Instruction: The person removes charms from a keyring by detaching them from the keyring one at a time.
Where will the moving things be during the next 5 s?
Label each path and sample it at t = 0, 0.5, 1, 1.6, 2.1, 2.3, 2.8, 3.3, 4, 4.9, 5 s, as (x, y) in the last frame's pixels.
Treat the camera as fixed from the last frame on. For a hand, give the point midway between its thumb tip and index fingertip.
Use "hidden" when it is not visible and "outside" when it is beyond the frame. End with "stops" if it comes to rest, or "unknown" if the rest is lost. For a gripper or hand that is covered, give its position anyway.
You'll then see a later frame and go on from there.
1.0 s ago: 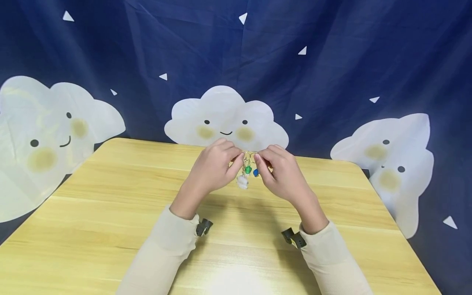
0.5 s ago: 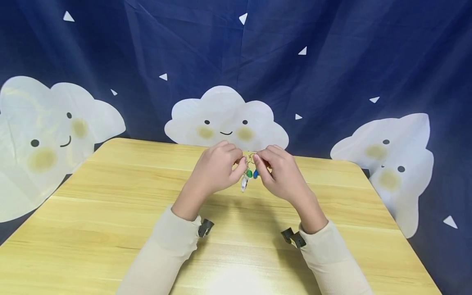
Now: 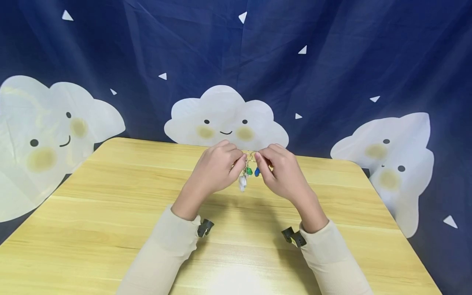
keyring with white astronaut charm: (244, 173) (235, 168) (236, 169) (235, 170) (235, 170) (235, 170) (234, 168) (236, 168) stops
green and white charm: (249, 171) (241, 167) stops
left hand: (240, 161) (234, 156) (234, 158) (232, 159) (231, 160) (230, 159) (233, 156) (235, 153) (237, 153) (239, 149) (239, 148)
right hand: (257, 162) (258, 161) (261, 172) (255, 168) (256, 166) (257, 164) (256, 154) (246, 156) stops

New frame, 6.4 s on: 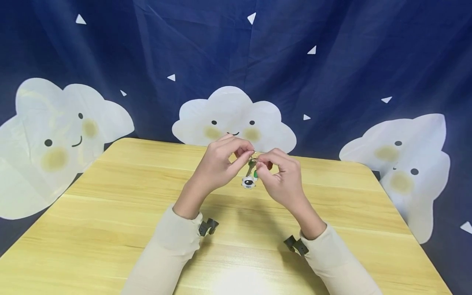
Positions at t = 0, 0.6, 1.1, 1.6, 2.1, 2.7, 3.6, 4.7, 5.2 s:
keyring with white astronaut charm: (250, 173) (252, 176) (253, 177) (257, 177) (259, 176) stops
green and white charm: (256, 175) (258, 174) (261, 175) (270, 176) (273, 173) (275, 174) hidden hidden (273, 170)
left hand: (251, 152) (247, 157) (249, 160) (255, 159) (261, 158) (263, 156) (264, 155) (262, 152) (261, 153)
right hand: (258, 165) (259, 163) (263, 164) (269, 163) (270, 163) (273, 163) (276, 159) (273, 159) (271, 157)

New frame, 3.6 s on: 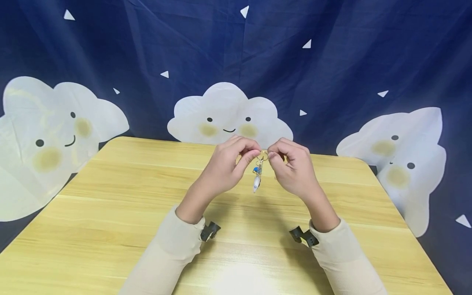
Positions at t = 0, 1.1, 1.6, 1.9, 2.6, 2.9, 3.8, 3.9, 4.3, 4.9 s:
keyring with white astronaut charm: (259, 174) (257, 173) (256, 172) (257, 168) (251, 165) (249, 166) stops
left hand: (259, 153) (256, 149) (256, 150) (255, 151) (252, 146) (250, 146) (252, 149) (252, 149) (252, 150) (251, 155)
right hand: (270, 157) (268, 156) (266, 155) (265, 154) (264, 155) (260, 158) (262, 153) stops

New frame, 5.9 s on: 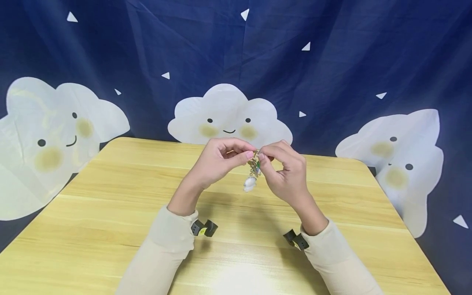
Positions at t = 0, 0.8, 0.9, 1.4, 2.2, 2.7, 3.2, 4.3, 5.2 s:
keyring with white astronaut charm: (251, 173) (250, 175) (249, 175) (246, 173) (254, 172) (249, 170) (248, 173) (245, 173) (240, 165)
left hand: (252, 155) (252, 157) (251, 157) (250, 154) (250, 154) (249, 151) (251, 154) (249, 154) (237, 143)

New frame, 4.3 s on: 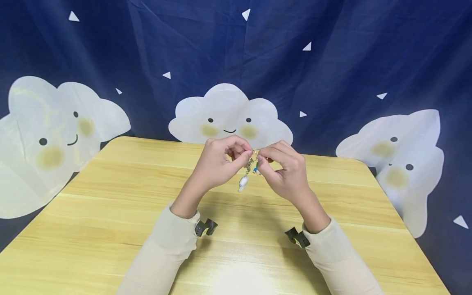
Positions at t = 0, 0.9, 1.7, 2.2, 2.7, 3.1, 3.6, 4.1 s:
keyring with white astronaut charm: (246, 172) (240, 164) (233, 162) (234, 164) stops
green and white charm: hidden (255, 170) (245, 180) (246, 174) stops
left hand: (249, 153) (238, 142) (234, 140) (235, 143) stops
right hand: (259, 157) (255, 159) (246, 170) (247, 166) (249, 162) (248, 157) (243, 159) (239, 157)

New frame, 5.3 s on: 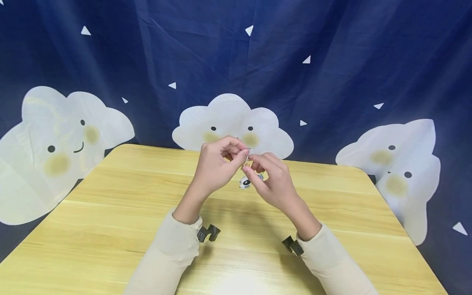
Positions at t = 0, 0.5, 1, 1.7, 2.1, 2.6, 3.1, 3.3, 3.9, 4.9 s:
keyring with white astronaut charm: (246, 172) (250, 170) (251, 170) (253, 171) (253, 171) (251, 173) (253, 174) (254, 173) (257, 175) (266, 178)
left hand: (245, 151) (244, 150) (245, 151) (248, 153) (247, 154) (245, 155) (247, 156) (247, 157) (248, 158) (256, 164)
right hand: (244, 166) (248, 163) (252, 162) (257, 161) (255, 162) (253, 163) (255, 163) (255, 164) (260, 164) (266, 165)

